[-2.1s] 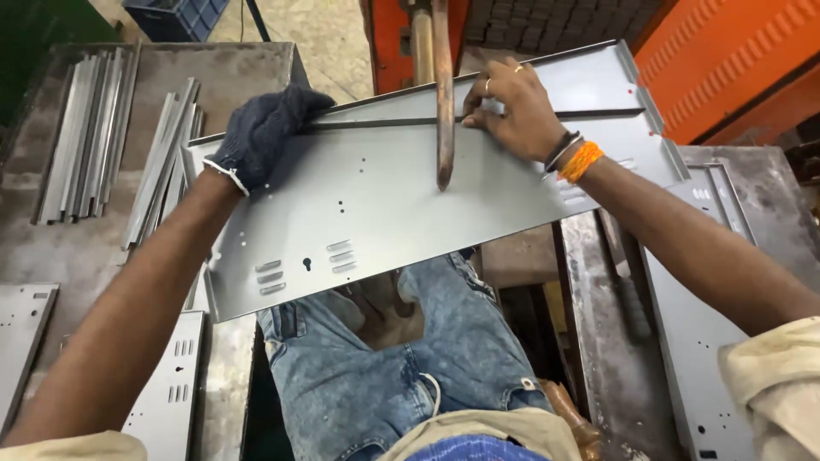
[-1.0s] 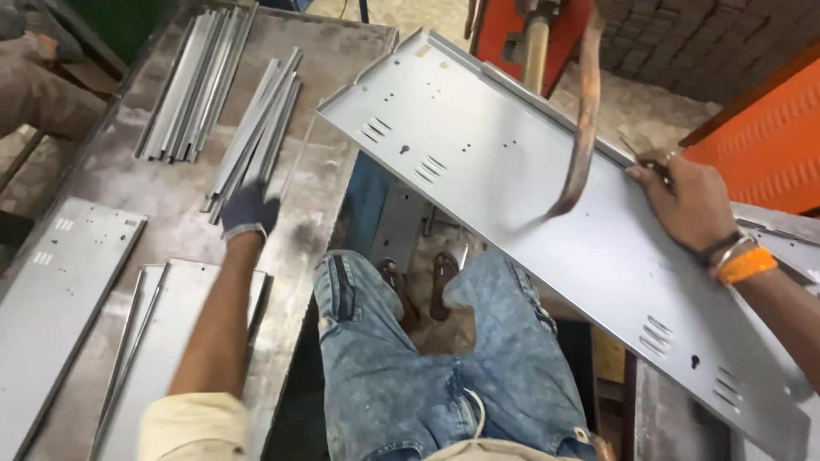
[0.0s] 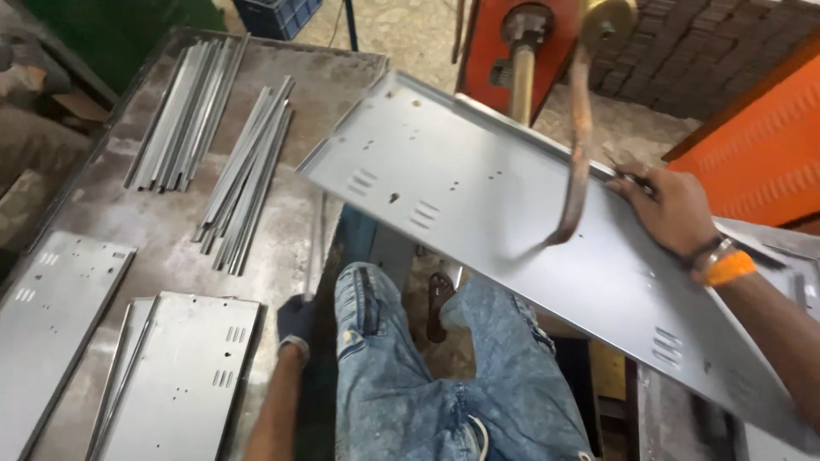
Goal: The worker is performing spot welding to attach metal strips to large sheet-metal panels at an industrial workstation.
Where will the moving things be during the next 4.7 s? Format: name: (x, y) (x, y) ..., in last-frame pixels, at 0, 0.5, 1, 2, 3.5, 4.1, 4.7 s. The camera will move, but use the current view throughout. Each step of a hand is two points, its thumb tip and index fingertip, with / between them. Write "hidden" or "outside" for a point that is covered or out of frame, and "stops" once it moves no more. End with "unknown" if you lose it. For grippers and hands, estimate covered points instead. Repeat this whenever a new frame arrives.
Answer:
grey vented sheet-metal panel: (551, 237) (535, 227) (540, 237) (541, 239) (542, 238) (544, 258) (534, 345)
long metal spacer bar: (621, 175) (580, 144) (577, 143) (581, 157) (580, 155) (584, 174) (575, 254)
thin metal channel strip: (315, 237) (312, 202) (519, 164) (556, 152) (562, 149) (559, 165) (551, 244)
left hand: (306, 300)/(302, 296) (115, 265)/(125, 258) (441, 181)/(430, 171) (388, 142)/(393, 130) (395, 139)/(401, 122) (387, 159)/(383, 150) (377, 240)/(368, 228)
right hand: (616, 184)/(618, 173) (584, 143)/(582, 134) (578, 143)/(575, 141) (594, 160)/(587, 149) (588, 158)/(588, 155) (587, 173)/(601, 178) (587, 260)/(603, 261)

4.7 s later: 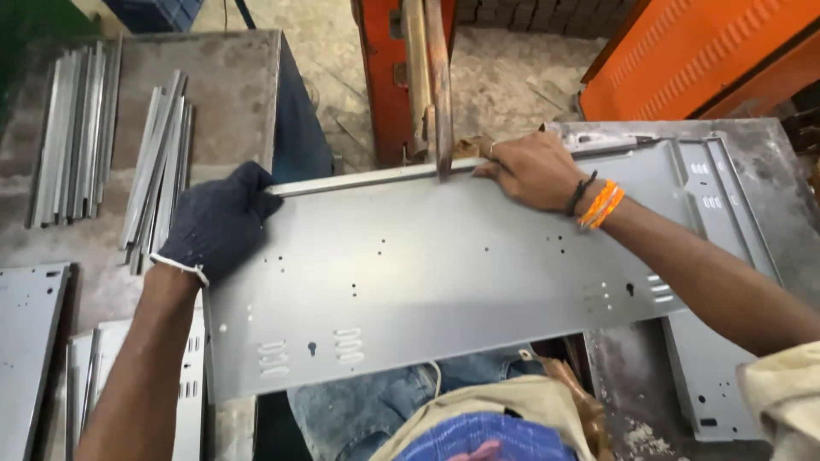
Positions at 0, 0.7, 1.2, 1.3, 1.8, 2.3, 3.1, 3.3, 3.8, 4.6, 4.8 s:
grey vented sheet-metal panel: (448, 262) (513, 255) (574, 243) (590, 253) (590, 227) (445, 249) (377, 271) (331, 284) (323, 277) (291, 292) (292, 303)
long metal spacer bar: (468, 169) (518, 158) (575, 152) (584, 162) (589, 139) (459, 160) (390, 166) (343, 173) (321, 179) (304, 195) (304, 197)
thin metal channel strip: (448, 166) (517, 152) (572, 146) (581, 156) (585, 132) (445, 155) (348, 173) (295, 182) (283, 188) (262, 198) (267, 207)
left hand: (275, 198)/(265, 189) (344, 187)/(335, 172) (396, 153)/(392, 131) (393, 143)/(399, 123) (407, 134)/(409, 117) (273, 178)/(254, 172) (412, 178)/(385, 177) (367, 178)/(337, 182) (347, 185)/(322, 192) (319, 204)/(295, 203) (324, 209)/(298, 206)
right hand: (482, 173)/(500, 172) (527, 166)/(546, 152) (584, 158)/(605, 144) (596, 158)/(615, 144) (594, 141)/(617, 132) (529, 155)/(545, 152) (470, 163)/(477, 154) (476, 161)/(477, 146) (501, 157)/(498, 155) (499, 173)/(483, 166) (498, 170)/(499, 169)

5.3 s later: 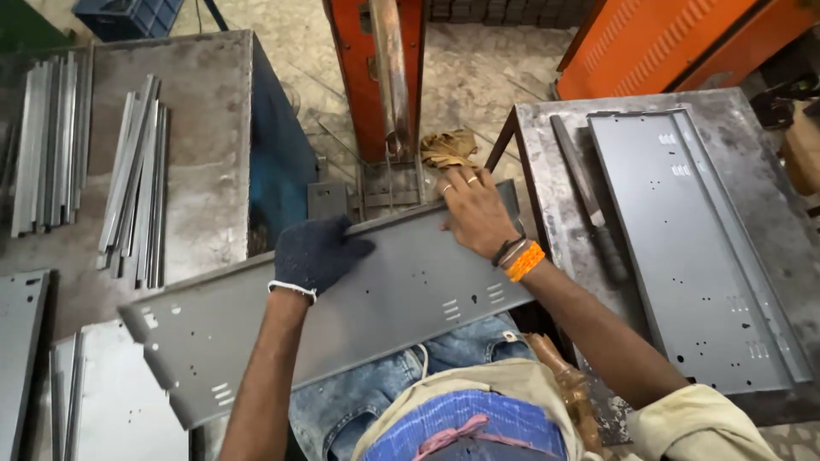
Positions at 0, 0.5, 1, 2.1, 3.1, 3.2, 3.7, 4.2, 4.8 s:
grey vented sheet-metal panel: (346, 301) (354, 312) (331, 310) (173, 353) stops
long metal spacer bar: (359, 228) (429, 228) (496, 239) (377, 275) (663, 277) (677, 274) (640, 225) (692, 180) (511, 155)
thin metal channel strip: (307, 241) (305, 251) (270, 275) (58, 390) stops
grey vented sheet-metal panel: (685, 243) (685, 243) (685, 243) (685, 243) (692, 238) (697, 240) (645, 244) (632, 216) (457, 174)
left hand: (370, 241)/(345, 232) (368, 256)/(351, 233) (321, 243)/(313, 246) (282, 260)/(299, 257) (535, 218)/(537, 228) (535, 219)/(538, 231) (637, 259)/(625, 246) (569, 229)/(569, 210) (373, 238)/(374, 197)
right hand: (443, 222)/(437, 189) (428, 232)/(431, 218) (542, 261)/(549, 261) (407, 287)/(420, 279) (631, 262)/(644, 259) (638, 260)/(650, 254) (617, 225)/(629, 227) (684, 183)/(672, 181) (514, 195)/(521, 168)

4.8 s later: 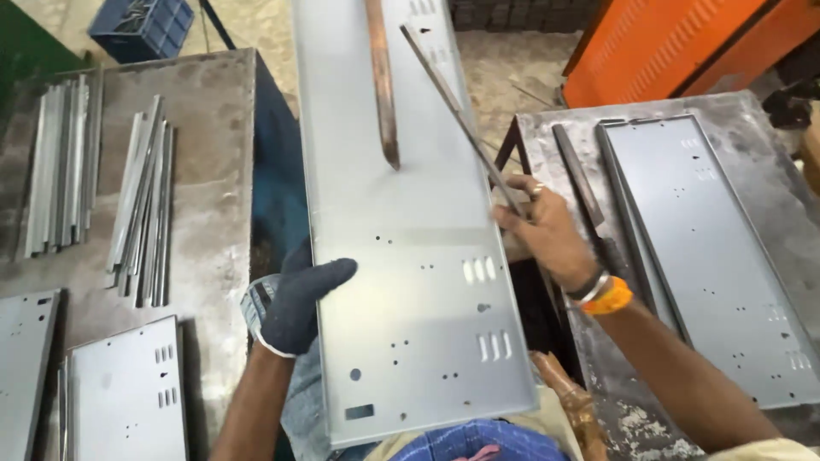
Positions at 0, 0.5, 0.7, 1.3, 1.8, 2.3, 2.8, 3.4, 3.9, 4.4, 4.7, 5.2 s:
long metal spacer bar: (493, 173) (569, 104) (440, 121) (435, 89) (456, 96) (457, 87) (455, 93) (448, 85) (444, 87) (446, 87) (442, 86) (440, 84)
grey vented sheet-metal panel: (404, 205) (395, 180) (385, 180) (390, 168) (397, 159) (390, 153) (393, 158) (392, 163) (390, 163) (392, 162) (391, 163) (403, 163)
thin metal channel strip: hidden hidden hidden hidden hidden hidden (202, 185) (207, 226) (212, 220) (209, 222) (209, 223) (173, 193)
thin flat metal strip: hidden hidden hidden hidden hidden (156, 189) (174, 168) stops
small bunch of metal strips: hidden hidden hidden hidden hidden hidden (44, 128) (111, 207) stops
left hand: (344, 264)/(350, 220) (285, 158)/(255, 123) (289, 175)/(259, 98) (179, 113)/(173, 107) (167, 253)/(121, 241) (196, 237)/(157, 234) (218, 248)/(203, 244) (197, 261)/(180, 259) (223, 264)/(215, 268) (229, 271)/(214, 274) (234, 276)/(228, 281) (157, 329)/(145, 317)
right hand: (497, 213)/(505, 185) (547, 113)/(547, 98) (438, 124)/(448, 113) (422, 85)/(432, 82) (445, 89)/(452, 91) (451, 88)/(456, 87) (450, 86)/(458, 89) (440, 83)/(444, 83) (437, 83)/(442, 85) (438, 82)/(445, 85) (436, 81)/(445, 84) (428, 79)/(441, 80)

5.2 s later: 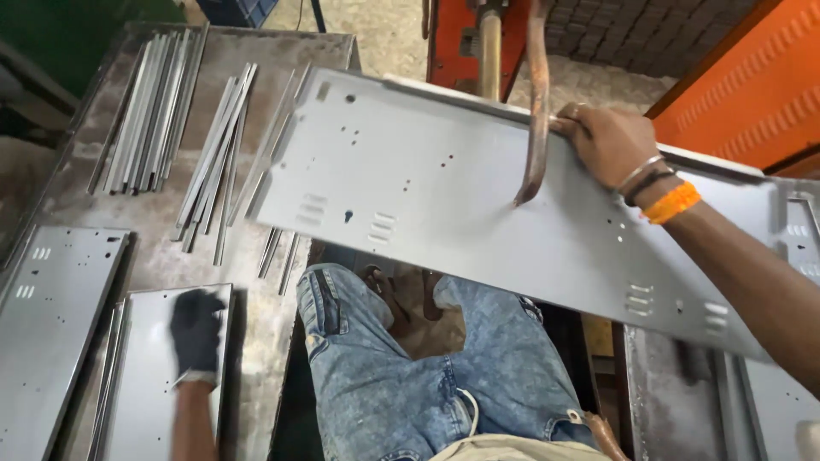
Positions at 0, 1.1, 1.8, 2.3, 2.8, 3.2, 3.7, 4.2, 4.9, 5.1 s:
long metal spacer bar: (570, 128) (540, 126) (528, 124) (526, 123) (527, 122) (532, 122) (534, 127) (540, 188) (605, 204) (618, 214)
grey vented sheet-metal panel: (519, 205) (507, 215) (502, 207) (503, 207) (505, 206) (510, 205) (501, 213) (512, 285) (578, 298) (584, 305)
thin metal channel strip: (256, 173) (488, 126) (520, 117) (508, 117) (511, 116) (518, 116) (507, 121) (520, 183) (594, 194) (604, 205)
left hand: (214, 305)/(205, 290) (383, 139)/(376, 128) (328, 128)/(329, 118) (307, 103)/(317, 82) (308, 103)/(321, 84) (341, 126)/(340, 111) (327, 141)/(332, 132) (340, 201)/(331, 191) (401, 201)/(405, 190) (418, 209)/(413, 203)
right hand: (561, 122)/(571, 124) (528, 127)/(529, 117) (546, 125)/(543, 120) (520, 127)/(516, 114) (519, 127)/(517, 112) (519, 127)/(524, 120) (559, 129)/(573, 128) (577, 192)/(581, 181) (602, 206)/(624, 195) (613, 216)/(634, 206)

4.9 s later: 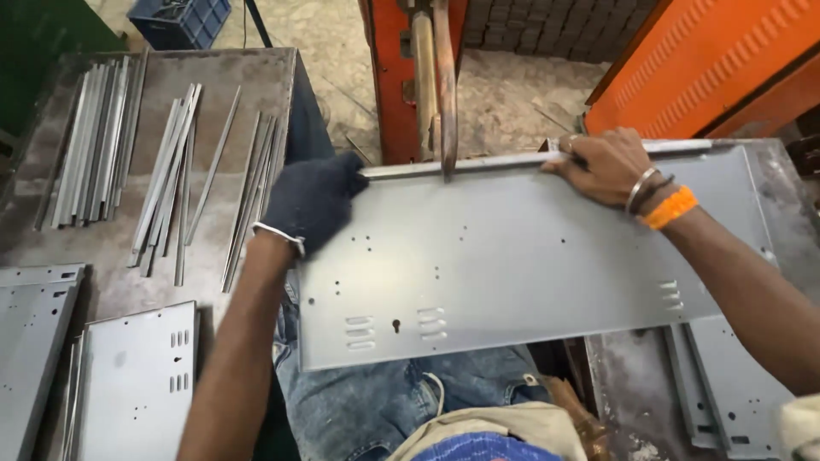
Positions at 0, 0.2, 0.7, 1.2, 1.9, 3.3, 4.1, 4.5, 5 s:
long metal spacer bar: (538, 165) (550, 173) (570, 171) (597, 158) (451, 177) (343, 191) (323, 197) (310, 207) (358, 241)
grey vented sheet-metal panel: (525, 256) (531, 262) (566, 257) (596, 248) (438, 268) (312, 292) (307, 292) (284, 295) (340, 311)
thin metal channel strip: (532, 159) (541, 168) (567, 165) (592, 153) (438, 173) (293, 195) (279, 199) (258, 208) (321, 248)
left hand: (347, 183)/(351, 172) (364, 189)/(359, 184) (404, 172)/(398, 146) (402, 151)/(415, 133) (268, 197)/(254, 197) (350, 194)/(330, 191) (336, 204)/(318, 205) (315, 209)/(299, 201) (363, 251)/(341, 250)
right hand: (541, 168)/(561, 157) (550, 177)/(570, 166) (577, 168)/(605, 161) (605, 163)/(627, 150) (524, 171)/(539, 168) (499, 177)/(497, 167) (481, 177)/(474, 170) (490, 174)/(489, 169) (512, 211)/(507, 198)

